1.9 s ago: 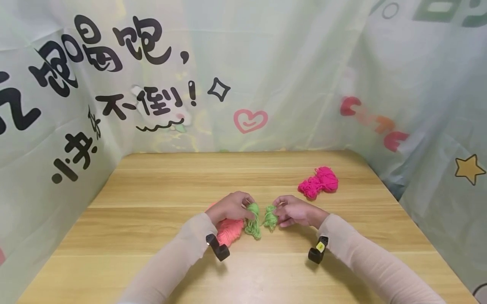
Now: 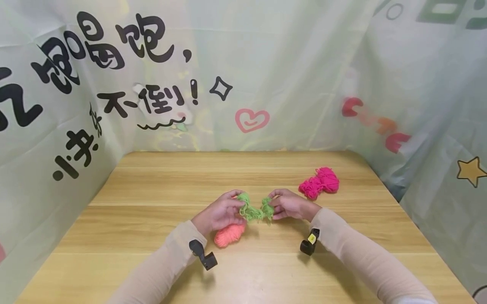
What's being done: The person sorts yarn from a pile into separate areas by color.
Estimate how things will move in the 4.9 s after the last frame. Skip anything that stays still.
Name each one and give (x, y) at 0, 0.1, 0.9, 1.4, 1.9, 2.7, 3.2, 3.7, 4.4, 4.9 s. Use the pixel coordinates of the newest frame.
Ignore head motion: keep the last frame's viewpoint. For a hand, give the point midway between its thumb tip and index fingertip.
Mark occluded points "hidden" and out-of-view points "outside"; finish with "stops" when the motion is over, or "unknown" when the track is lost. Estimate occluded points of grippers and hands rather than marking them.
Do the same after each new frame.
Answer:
larger green yarn bundle: (248, 208) (247, 206) (245, 205) (244, 204) (243, 203) (245, 196) (249, 190) (250, 187) (253, 186) (256, 186)
smaller green yarn bundle: (267, 209) (268, 208) (266, 204) (266, 200) (265, 196) (266, 190) stops
left hand: (249, 201) (249, 199) (247, 198) (247, 200) (246, 200) (248, 187) (254, 181) (255, 179) (258, 179) (260, 181)
right hand: (272, 203) (272, 202) (272, 198) (270, 194) (268, 189) (269, 183) stops

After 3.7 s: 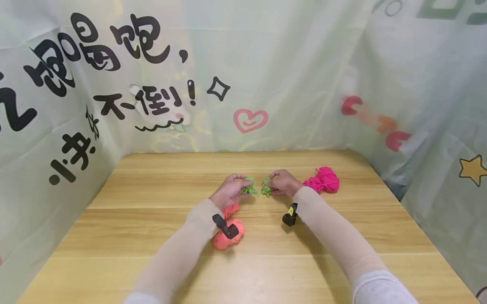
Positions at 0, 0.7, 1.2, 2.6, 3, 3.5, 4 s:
left hand: (254, 179) (257, 180) (259, 181) (258, 181) (250, 181) (239, 181) (229, 185)
right hand: (270, 182) (271, 182) (271, 182) (271, 181) (274, 180) (273, 175) (265, 191)

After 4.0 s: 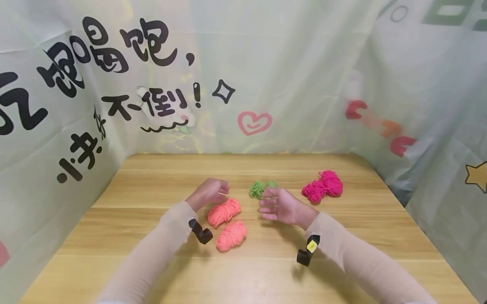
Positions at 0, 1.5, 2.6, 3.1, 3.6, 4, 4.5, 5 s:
coral yarn skein: (224, 212) (227, 213) (227, 215) (225, 210) (219, 204) (216, 197) (210, 192) (203, 189)
coral yarn skein: (231, 236) (229, 233) (241, 234) stops
left hand: (232, 187) (229, 206) (228, 208) (225, 203) (218, 197) (214, 192) (209, 187) (202, 183)
right hand: (268, 193) (241, 227) (246, 228) stops

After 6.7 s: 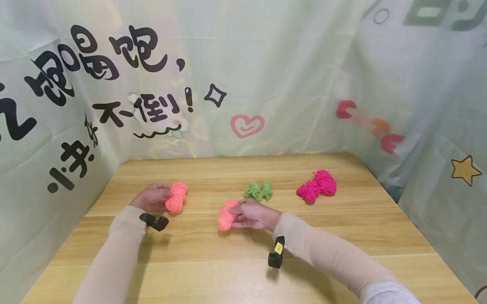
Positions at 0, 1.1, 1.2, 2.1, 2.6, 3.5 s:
coral yarn skein: (228, 215) (212, 203) (210, 202) (199, 197) (195, 198) (194, 198)
right hand: (234, 210) (217, 199) (215, 198) (203, 191) (200, 192) (206, 190)

